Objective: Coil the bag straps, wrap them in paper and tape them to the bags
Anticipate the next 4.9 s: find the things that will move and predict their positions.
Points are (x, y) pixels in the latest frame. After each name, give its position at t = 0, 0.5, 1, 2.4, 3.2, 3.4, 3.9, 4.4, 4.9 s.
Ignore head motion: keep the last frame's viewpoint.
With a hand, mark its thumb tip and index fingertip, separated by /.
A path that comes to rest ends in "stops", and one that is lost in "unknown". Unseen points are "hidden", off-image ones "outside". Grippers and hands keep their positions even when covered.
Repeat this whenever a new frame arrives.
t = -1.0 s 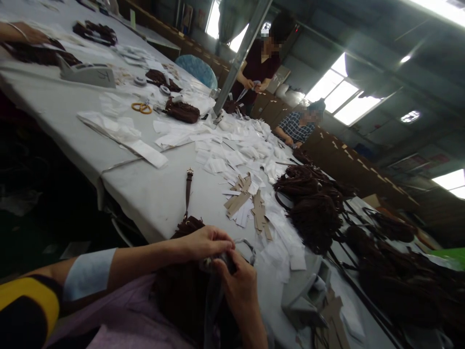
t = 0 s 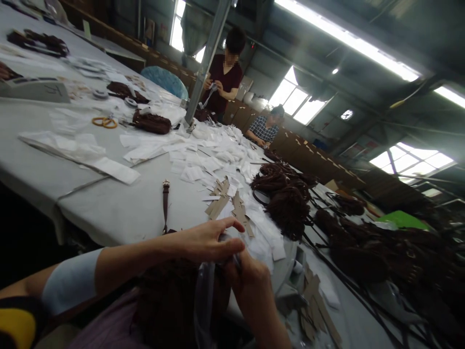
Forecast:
long strap wrapped in white paper: (227, 248) (223, 253) (235, 253) (258, 261) (284, 234) (267, 237) (282, 197) (242, 106) (259, 176)
left hand: (246, 240)/(245, 236) (231, 209)/(228, 222) (257, 225)/(247, 228) (286, 260)/(280, 243) (319, 197)/(302, 188) (320, 225)/(301, 214) (337, 159)/(314, 169) (265, 39)/(266, 65) (315, 135)/(285, 151)
right hand: (231, 255)/(228, 261) (219, 257)/(226, 251) (222, 257)/(231, 244) (239, 248)/(249, 247) (274, 228)/(275, 236) (264, 230)/(269, 227) (284, 201)/(279, 203) (271, 222)/(267, 235) (295, 194)/(287, 170)

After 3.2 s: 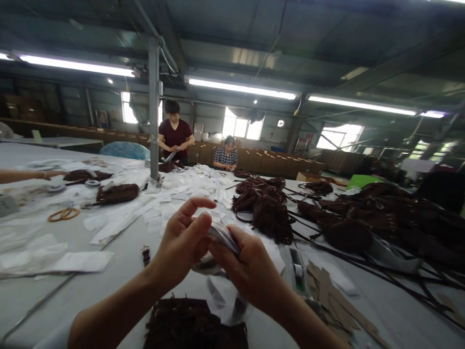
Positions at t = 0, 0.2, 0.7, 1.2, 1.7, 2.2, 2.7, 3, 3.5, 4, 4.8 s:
long strap wrapped in white paper: (217, 244) (215, 253) (211, 218) (165, 170) (191, 210) (187, 210) (209, 223) (204, 227) (209, 249) (207, 269) (224, 240)
left hand: (212, 211)/(218, 207) (229, 227)/(232, 224) (216, 185)/(221, 191) (160, 137)/(164, 149) (203, 176)/(197, 189) (183, 172)/(177, 189) (192, 194)/(192, 213) (190, 199)/(192, 214) (219, 231)/(220, 224) (225, 254)/(230, 238) (224, 210)/(225, 214)
right hand: (213, 243)/(222, 250) (216, 248)/(223, 244) (216, 219)/(220, 222) (230, 238)/(236, 252) (220, 212)/(219, 195) (211, 215)/(216, 227) (213, 217)/(210, 230) (214, 225)/(206, 231) (210, 249)/(215, 248) (214, 262)/(216, 266) (226, 241)/(226, 247)

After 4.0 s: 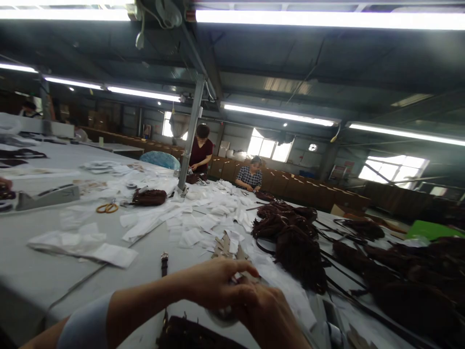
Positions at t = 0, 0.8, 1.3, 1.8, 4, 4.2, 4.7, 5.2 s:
long strap wrapped in white paper: (229, 301) (250, 272) (245, 292) (244, 301) (233, 344) (233, 346) (233, 339) (239, 343)
left hand: (252, 289)/(256, 272) (255, 240)/(254, 243) (251, 251)/(250, 254) (248, 264)/(244, 268) (227, 322)/(220, 342) (228, 326)/(222, 347) (226, 317)/(222, 335) (232, 322)/(225, 344)
right hand: (236, 294)/(236, 299) (252, 273)/(249, 280) (249, 288)/(245, 292) (246, 298)/(245, 303) outside outside outside outside

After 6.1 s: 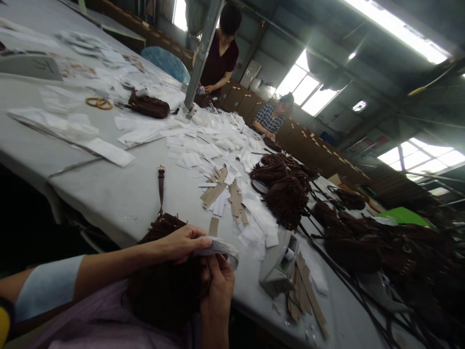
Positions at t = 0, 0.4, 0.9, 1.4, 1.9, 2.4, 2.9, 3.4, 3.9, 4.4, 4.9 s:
long strap wrapped in white paper: (217, 250) (213, 249) (210, 265) (211, 265) (208, 266) (211, 278) (212, 271) (223, 278) (216, 272) (214, 278) (215, 267)
brown and white paper strip: (213, 238) (216, 263) (218, 253) (216, 252) (217, 255) (217, 271) (219, 271) (228, 279) (221, 267) (221, 266) (221, 262)
left hand: (213, 240)/(205, 250) (210, 237)/(202, 247) (206, 266)/(194, 269) (215, 260)/(200, 266) (219, 249)/(212, 260) (220, 257)/(215, 268) (221, 275)/(214, 265) (216, 281)/(211, 272) (221, 267)/(210, 270) (223, 258)/(213, 271) (218, 268)/(216, 260)
right hand: (211, 251)/(210, 252) (217, 283)/(218, 261) (218, 257)/(215, 258) (219, 263)/(221, 248) (216, 272)/(214, 258) (203, 273)/(213, 253) (209, 272)/(226, 249) (221, 279)/(232, 254) (226, 270)/(221, 267) (226, 273)/(221, 266) (224, 270)/(221, 265)

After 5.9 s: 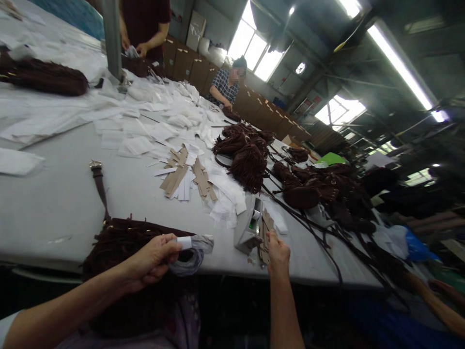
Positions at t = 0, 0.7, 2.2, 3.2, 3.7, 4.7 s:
long strap wrapped in white paper: (188, 255) (190, 254) (193, 250) (182, 254) (202, 225) (201, 222)
short brown buckle strap: (100, 184) (100, 184) (100, 184) (100, 184) (101, 180) (132, 170)
brown and white paper strip: (185, 242) (187, 241) (192, 246) hidden hidden (193, 204)
left hand: (185, 240)/(174, 246) (187, 240)/(176, 246) (189, 254)/(184, 248) (184, 259)/(184, 236) (113, 187)/(100, 171) (134, 174)/(134, 181)
right hand: (271, 227)/(265, 232) (258, 244)/(253, 249) (189, 258)/(185, 260) (188, 240)/(182, 232) (207, 213)/(210, 199) (236, 194)/(238, 193)

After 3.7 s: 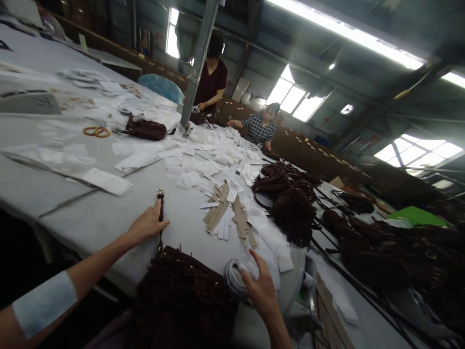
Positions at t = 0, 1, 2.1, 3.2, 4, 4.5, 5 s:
short brown buckle strap: (161, 209) (186, 206) (193, 205) (216, 261) (218, 263) (219, 270) (231, 274)
small white tissue piece: hidden (274, 240) (279, 222) (220, 286) (220, 289) (221, 293) (240, 297)
left hand: (167, 217)/(161, 200) (188, 210)/(186, 215) (197, 213)/(197, 213) (229, 269)/(210, 280) (228, 276)/(210, 280) (227, 280)/(213, 285) (233, 273)/(219, 284)
right hand: (246, 266)/(250, 249) (278, 248)/(279, 247) (274, 226)/(278, 228) (228, 275)/(215, 287) (230, 282)/(224, 280) (230, 283)/(220, 286) (250, 289)/(243, 288)

